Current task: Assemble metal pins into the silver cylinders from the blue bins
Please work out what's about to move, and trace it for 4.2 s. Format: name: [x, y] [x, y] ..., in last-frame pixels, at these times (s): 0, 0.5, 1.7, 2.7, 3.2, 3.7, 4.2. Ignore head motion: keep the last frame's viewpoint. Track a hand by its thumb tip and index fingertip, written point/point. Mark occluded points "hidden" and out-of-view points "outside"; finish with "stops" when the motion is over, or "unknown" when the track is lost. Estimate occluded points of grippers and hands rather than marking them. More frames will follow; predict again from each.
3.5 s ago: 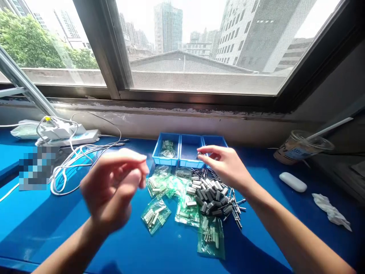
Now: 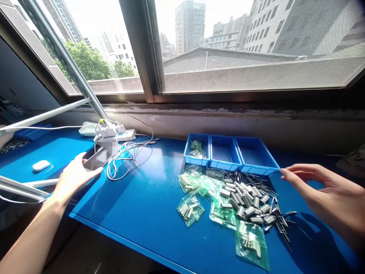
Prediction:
dark smartphone: [97, 159] hidden [106, 157] stops
left hand: [105, 162]/[84, 152] [135, 147]/[129, 132] [209, 190]/[213, 190] [208, 186]/[213, 185] [208, 187]/[213, 185] [207, 187]/[212, 185] [203, 193]/[214, 183]
right hand: [280, 173]/[286, 170] [234, 182]/[230, 177] [223, 215]/[228, 209] [222, 144]/[218, 144] [221, 141]/[217, 143] [222, 140]/[216, 141] [219, 138]/[216, 138]

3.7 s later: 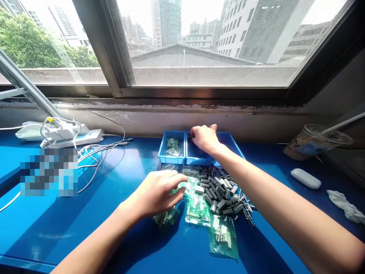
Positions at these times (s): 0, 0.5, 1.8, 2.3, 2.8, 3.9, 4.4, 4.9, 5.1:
green plastic bag of metal parts: hidden hidden [186, 175] [187, 172] [188, 172] [174, 146] stops
green plastic bag of metal parts: hidden hidden hidden hidden hidden [178, 187] [178, 187] [185, 183] [192, 179]
left hand: [182, 187]/[187, 184] [178, 194]/[189, 182] [182, 177]/[185, 176] [192, 182]/[187, 182] [190, 181]/[189, 183] [163, 173]/[156, 168] [170, 183]/[165, 169] [173, 181]/[167, 171] [174, 181]/[168, 167]
right hand: [197, 137]/[192, 138] [194, 134]/[192, 135] [189, 182]/[186, 173] [189, 182]/[186, 178] [188, 184]/[185, 181] [183, 199]/[179, 189] [183, 189]/[178, 180] [191, 179]/[189, 184] [200, 173]/[196, 175]

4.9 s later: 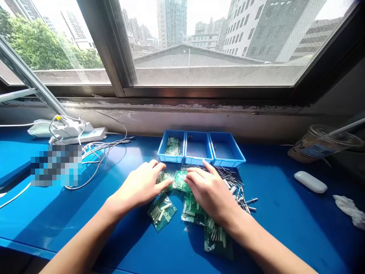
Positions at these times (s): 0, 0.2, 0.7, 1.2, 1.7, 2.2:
green plastic bag of metal parts: [181, 180] [188, 176] [184, 172] [185, 175] [171, 146] [173, 145]
left hand: [171, 179]/[166, 169] [172, 178]/[167, 165] [180, 175]/[182, 172] [183, 184]/[190, 167] [178, 170]/[174, 143] [175, 167]/[171, 147]
right hand: [189, 177]/[186, 182] [197, 171]/[194, 174] [189, 174]/[186, 170] [187, 178]/[187, 172] [190, 171]/[189, 167] [185, 184]/[185, 179]

